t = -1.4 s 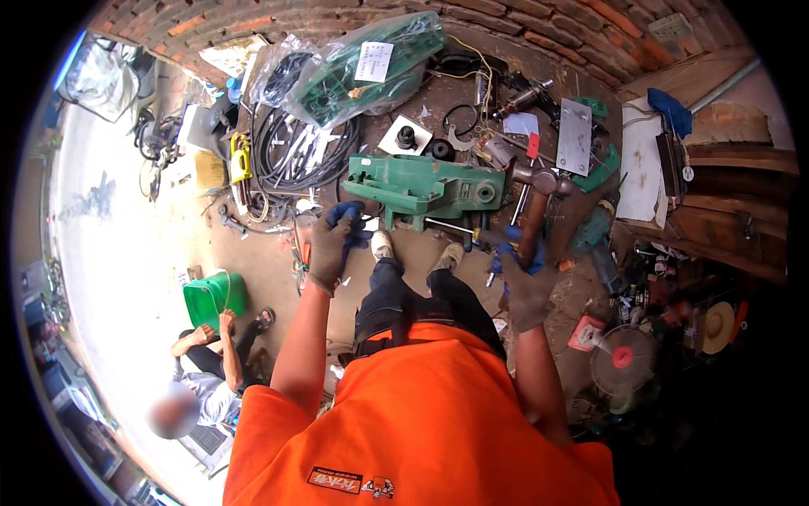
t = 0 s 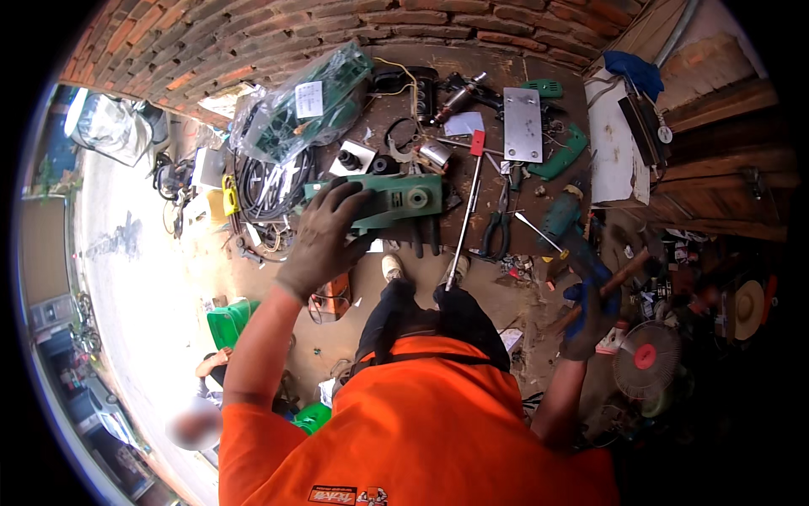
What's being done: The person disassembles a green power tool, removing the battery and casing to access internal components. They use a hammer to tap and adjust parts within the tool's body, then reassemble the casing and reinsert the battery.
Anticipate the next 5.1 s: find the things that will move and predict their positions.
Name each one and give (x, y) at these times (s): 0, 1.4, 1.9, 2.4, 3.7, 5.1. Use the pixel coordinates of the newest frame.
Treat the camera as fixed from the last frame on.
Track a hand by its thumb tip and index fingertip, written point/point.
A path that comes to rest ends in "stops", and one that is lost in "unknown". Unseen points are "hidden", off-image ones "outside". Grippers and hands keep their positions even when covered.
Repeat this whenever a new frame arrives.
green power tool housing: (383, 200) (365, 241) (389, 238) (396, 234) (421, 203) (426, 209)
wooden-handled ball-peen hammer: (619, 278) (530, 218) (515, 209) (515, 148) (369, 71) (372, 70)
black and yellow screwdriver: (569, 259) (466, 233) (462, 221) (442, 192) (368, 151) (376, 144)
left hand: (367, 234)/(370, 189) (305, 256)/(293, 235) (325, 249)/(316, 226) (320, 243)/(323, 221) (345, 225)/(344, 158) (366, 181)/(372, 153)
right hand: (590, 284)/(595, 266) (499, 243)/(502, 225) (498, 226)/(492, 212) (477, 203)/(485, 174) (379, 141)/(382, 108) (375, 134)/(382, 107)

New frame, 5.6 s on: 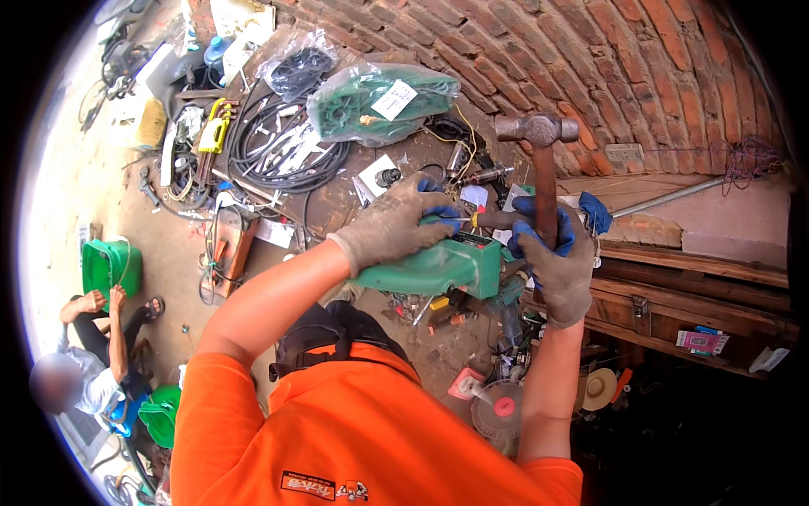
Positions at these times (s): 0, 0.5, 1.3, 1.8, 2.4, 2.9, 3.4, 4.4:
green power tool housing: (437, 263) (423, 269) (433, 275) (430, 272) (425, 270) (418, 263) (429, 271) (435, 274)
wooden-handled ball-peen hammer: (545, 192) (562, 209) (560, 218) (556, 210) (562, 217) (582, 275) (558, 227) (578, 234)
black and yellow screwdriver: (484, 220) (484, 233) (483, 239) (485, 233) (478, 232) (461, 218) (476, 230) (489, 243)
left hand: (445, 236)/(449, 206) (418, 269)/(429, 196) (426, 271)/(427, 197) (443, 243)/(454, 219) (436, 240)/(444, 218) (426, 230)/(430, 212) (437, 241)/(445, 214) (424, 270)/(436, 206)
right hand: (525, 232)/(530, 204) (525, 245)/(534, 218) (523, 250)/(533, 226) (519, 247)/(529, 224) (532, 251)/(545, 225) (558, 306)/(572, 280) (520, 247)/(526, 224) (542, 246)/(539, 230)

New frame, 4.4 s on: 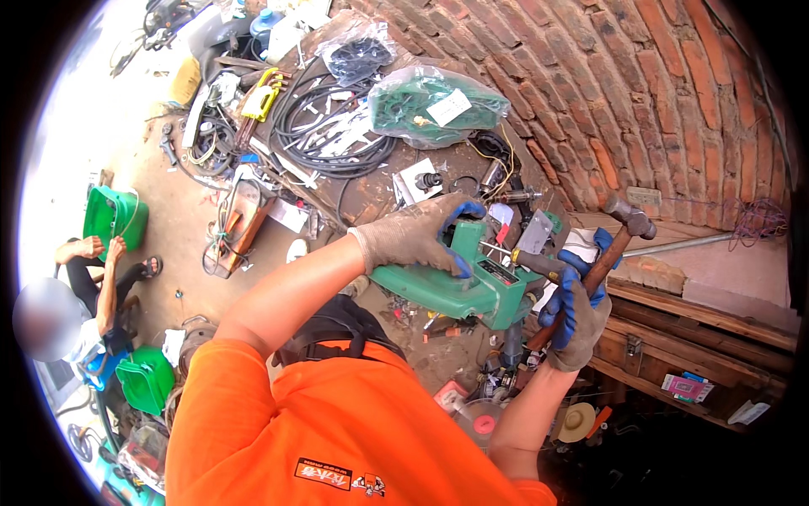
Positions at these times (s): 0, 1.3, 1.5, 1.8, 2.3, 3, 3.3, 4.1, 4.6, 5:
green power tool housing: (465, 281) (467, 285) (467, 282) (469, 281) (469, 282) (470, 287) (466, 284) (451, 280) stops
wooden-handled ball-peen hammer: (604, 263) (603, 273) (602, 269) (602, 264) (601, 265) (605, 263) (603, 261) (589, 263) (585, 277) (575, 329)
black and yellow screwdriver: (523, 259) (528, 267) (527, 265) (528, 261) (528, 261) (530, 261) (527, 260) (514, 257) (508, 258) (506, 258)
left hand: (457, 275)/(476, 216) (460, 282)/(484, 218) (457, 279)/(481, 214) (458, 278)/(482, 215) (460, 278)/(484, 216) (465, 280)/(486, 217) (474, 270)/(488, 218) (472, 254)/(486, 240) stops
right hand: (573, 270)/(569, 254) (570, 281)/(566, 268) (573, 277)/(566, 265) (574, 271)/(567, 259) (573, 274)/(570, 259) (574, 276)/(585, 247) (570, 275)/(570, 255) (555, 278)/(558, 255) (556, 296)/(566, 268) (553, 340)/(572, 319)

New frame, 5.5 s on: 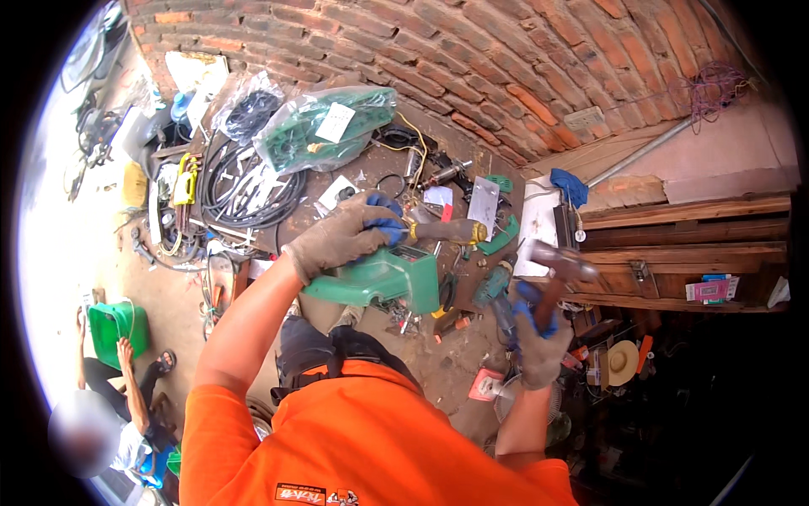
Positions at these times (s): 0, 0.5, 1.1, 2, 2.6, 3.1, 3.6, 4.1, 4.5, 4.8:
green power tool housing: (379, 275) (394, 279) (402, 281) (416, 278) (411, 275) (410, 276) (409, 277) (400, 285) stops
wooden-handled ball-peen hammer: (550, 296) (520, 232) (541, 237) (546, 236) (545, 232) (543, 233) (544, 231) (534, 235) (539, 251) (581, 289)
black and yellow screwdriver: (425, 231) (441, 240) (461, 242) (468, 246) (466, 244) (465, 244) (464, 244) (453, 246) (446, 247) (439, 241)
left hand: (389, 244)/(399, 228) (404, 248)/(414, 227) (391, 281)/(405, 215) (399, 278)/(411, 216) (395, 276)/(410, 214) (395, 279)/(411, 214) (395, 276)/(410, 216) (410, 256)/(421, 232) (405, 253)/(416, 231) (398, 252)/(409, 232)
right hand: (520, 305)/(528, 287) (489, 253)/(493, 229) (508, 247)/(505, 228) (517, 246)/(513, 230) (515, 243)/(510, 229) (512, 243)/(508, 230) (513, 245)/(507, 232) (501, 247)/(498, 233) (511, 267)/(513, 242) (543, 301)/(557, 275)

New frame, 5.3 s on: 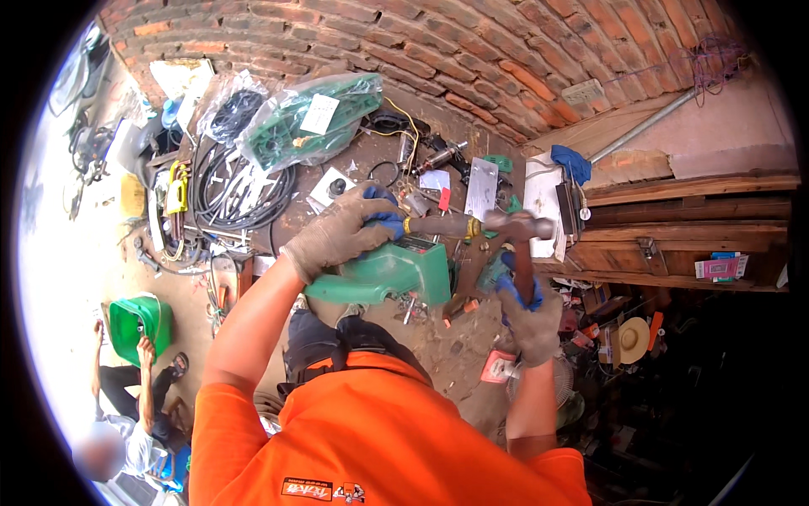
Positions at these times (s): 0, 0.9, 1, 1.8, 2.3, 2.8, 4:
green power tool housing: (388, 271) (395, 264) (398, 267) (401, 266) (393, 268) (393, 278) (377, 288)
wooden-handled ball-peen hammer: (522, 263) (508, 218) (507, 220) (540, 225) (532, 221) (527, 225) (515, 229)
black and yellow screwdriver: (417, 225) (431, 234) (431, 235) (461, 236) (452, 233) (441, 238) (426, 242)
left hand: (393, 237)/(397, 217) (377, 266)/(376, 205) (379, 268)/(378, 207) (381, 268)/(379, 208) (390, 265)/(394, 198) (400, 248)/(413, 224) (377, 284)/(395, 221)
right hand: (508, 284)/(518, 257) (479, 228)/(473, 221) (482, 233)/(476, 224) (512, 235)/(504, 226) (504, 232)/(496, 225) (492, 240)/(485, 229) (475, 246)/(478, 227)

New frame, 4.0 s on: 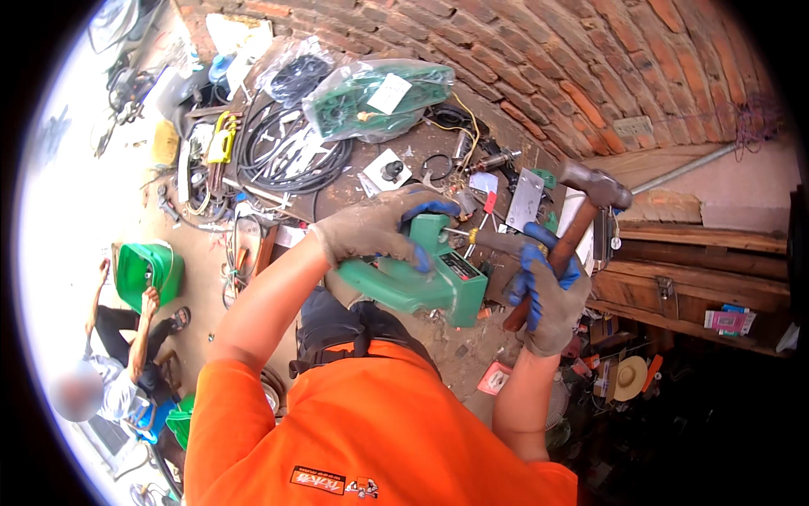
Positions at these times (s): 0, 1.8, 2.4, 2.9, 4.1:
green power tool housing: (423, 275) (445, 265) (444, 262) (436, 258) (439, 266)
wooden-handled ball-peen hammer: (569, 240) (601, 303) (592, 268) (587, 251) (579, 254)
black and yellow screwdriver: (483, 238) (491, 231) (476, 227) (506, 239) (497, 245)
left hand: (427, 270)/(452, 211) (452, 232)/(460, 214) (449, 232)/(458, 214) (438, 250)/(440, 189) (441, 262)/(444, 203)
right hand: (532, 249)/(533, 233) (567, 309)/(581, 286) (553, 276)/(556, 253) (549, 257)/(547, 240) (538, 258)/(538, 246)

